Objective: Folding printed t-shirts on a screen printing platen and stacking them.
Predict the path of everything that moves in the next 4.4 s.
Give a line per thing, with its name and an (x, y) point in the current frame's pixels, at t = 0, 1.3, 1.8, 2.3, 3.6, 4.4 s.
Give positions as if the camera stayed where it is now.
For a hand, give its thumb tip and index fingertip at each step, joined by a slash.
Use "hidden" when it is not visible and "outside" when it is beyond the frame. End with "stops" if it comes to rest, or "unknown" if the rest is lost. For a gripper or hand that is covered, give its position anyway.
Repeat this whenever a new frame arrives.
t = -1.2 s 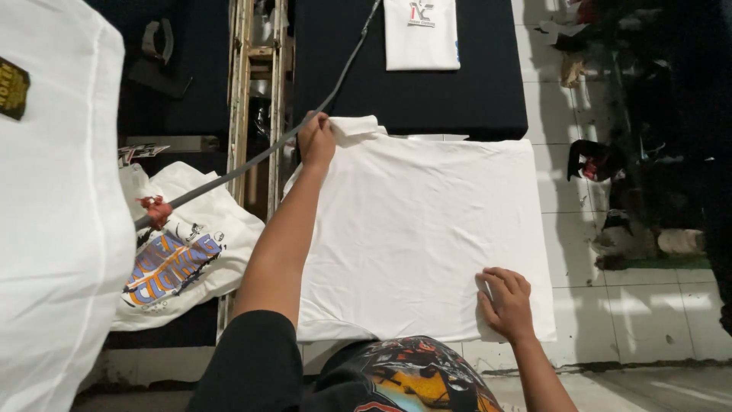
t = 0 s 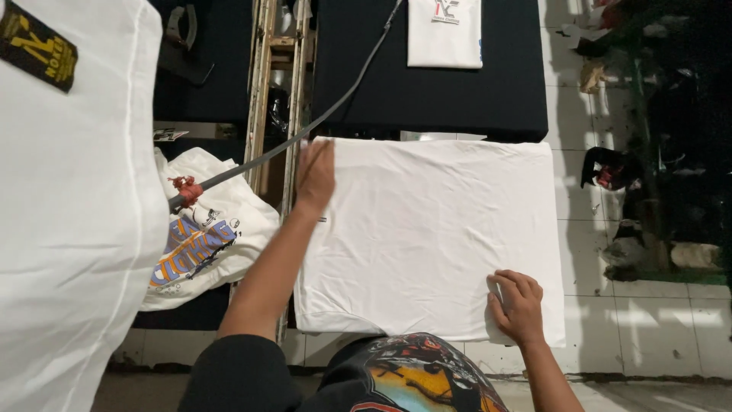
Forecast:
white t-shirt with small black neck mark: (430, 238) (438, 239) (438, 243) (422, 227) (447, 241) (439, 236)
left hand: (319, 164)/(332, 140) (348, 305)/(333, 291) (446, 286)/(430, 250) (395, 253)/(390, 239) (302, 230)/(300, 214) (343, 244)/(308, 222)
right hand: (493, 294)/(491, 278) (526, 288)/(533, 275) (551, 250)/(531, 253) (566, 238)/(562, 245) (619, 249)/(619, 239) (544, 257)/(559, 242)

